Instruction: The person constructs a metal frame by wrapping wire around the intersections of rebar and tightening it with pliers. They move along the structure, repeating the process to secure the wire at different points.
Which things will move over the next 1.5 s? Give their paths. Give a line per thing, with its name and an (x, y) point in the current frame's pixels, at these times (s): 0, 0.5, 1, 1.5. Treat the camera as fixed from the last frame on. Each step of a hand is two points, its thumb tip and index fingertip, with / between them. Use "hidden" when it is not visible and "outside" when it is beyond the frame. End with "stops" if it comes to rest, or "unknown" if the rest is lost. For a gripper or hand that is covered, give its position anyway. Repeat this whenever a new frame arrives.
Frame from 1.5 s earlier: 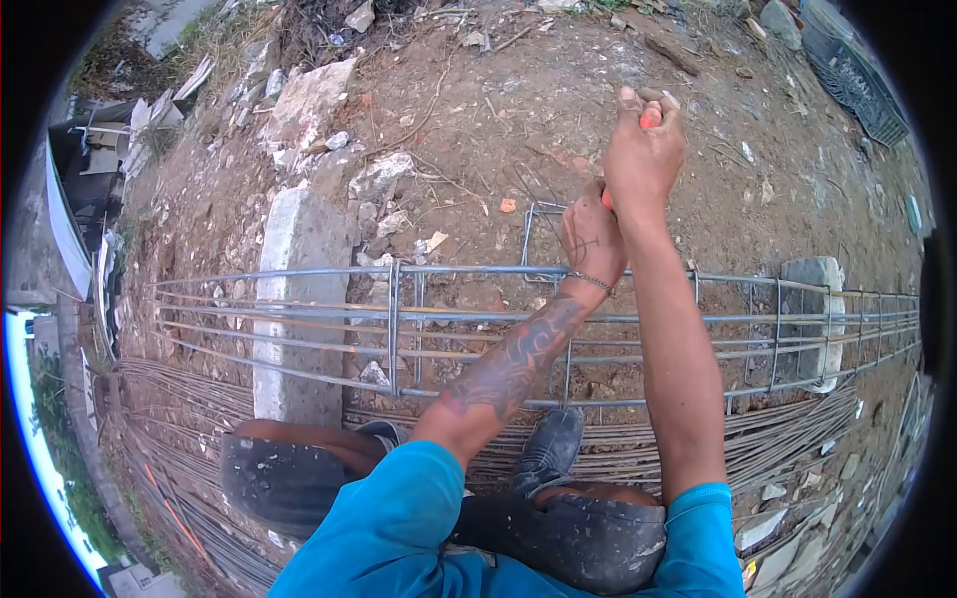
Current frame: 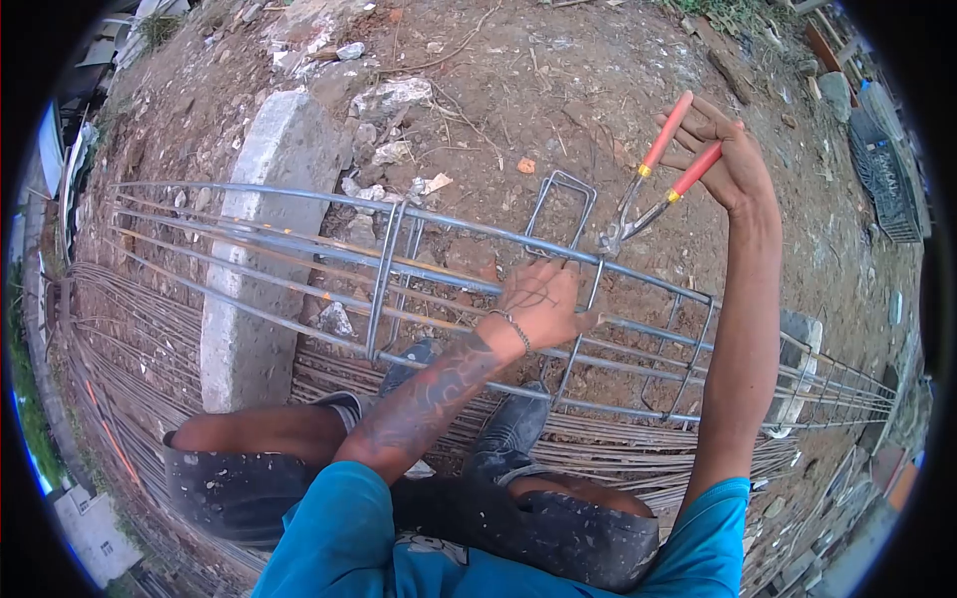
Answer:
left hand: (591, 310)/(571, 268) (604, 209)/(605, 209) stops
right hand: (703, 107)/(684, 97) (720, 149)/(695, 98) (709, 112)/(686, 99) (706, 97)/(680, 88)

